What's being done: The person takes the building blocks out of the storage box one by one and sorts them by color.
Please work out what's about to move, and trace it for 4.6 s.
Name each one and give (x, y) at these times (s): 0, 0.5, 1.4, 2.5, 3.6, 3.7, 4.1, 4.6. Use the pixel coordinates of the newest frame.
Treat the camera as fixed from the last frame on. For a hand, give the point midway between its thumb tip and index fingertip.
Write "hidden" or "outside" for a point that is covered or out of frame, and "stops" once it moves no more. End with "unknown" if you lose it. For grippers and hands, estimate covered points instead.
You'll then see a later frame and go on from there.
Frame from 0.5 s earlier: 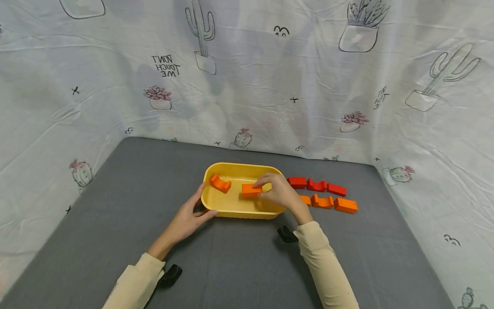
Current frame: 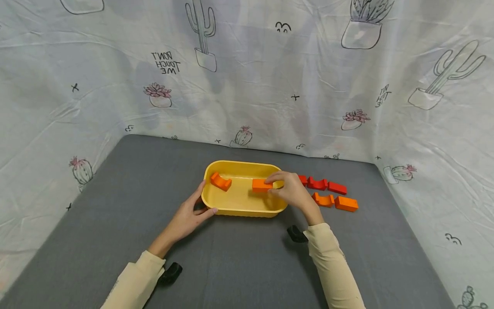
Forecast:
orange rectangular block: (262, 185) (273, 178) (308, 172) (335, 186) (370, 201) (368, 204) (369, 208) (367, 208)
right hand: (265, 189) (275, 181) (311, 176) (338, 190) (372, 206) (372, 208) (371, 213) (369, 214)

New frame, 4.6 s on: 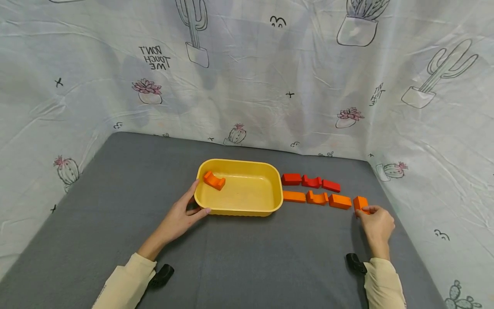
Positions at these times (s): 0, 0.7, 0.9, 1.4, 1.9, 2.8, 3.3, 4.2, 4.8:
right hand: (363, 212) (363, 210) (365, 207) (346, 201) (335, 198) (310, 195) (295, 191) (274, 184) (254, 183)

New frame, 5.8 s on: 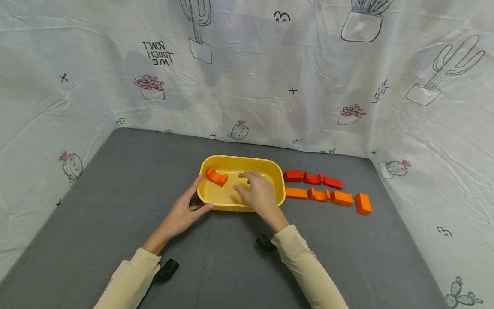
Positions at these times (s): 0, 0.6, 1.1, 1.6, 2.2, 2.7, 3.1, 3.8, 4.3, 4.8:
orange arch block: (217, 178) (217, 178) (216, 177) (217, 179) (220, 179) (228, 178) (236, 177) (257, 174) (266, 175) (279, 176)
right hand: (233, 183) (220, 182) (214, 183) (216, 184) (220, 182) (228, 182) (237, 182) (258, 179) (268, 180) (280, 181)

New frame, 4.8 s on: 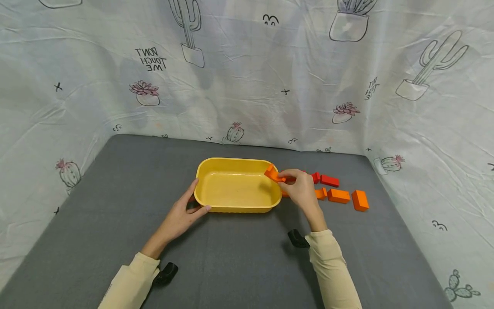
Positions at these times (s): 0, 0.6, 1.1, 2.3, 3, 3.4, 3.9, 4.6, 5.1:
orange arch block: (275, 175) (290, 176) (305, 177) (334, 183) (347, 184) (359, 187) (366, 192) (369, 196) (371, 197)
right hand: (276, 181) (292, 183) (306, 184) (336, 188) (349, 189) (362, 194) (368, 198) (370, 202) (371, 203)

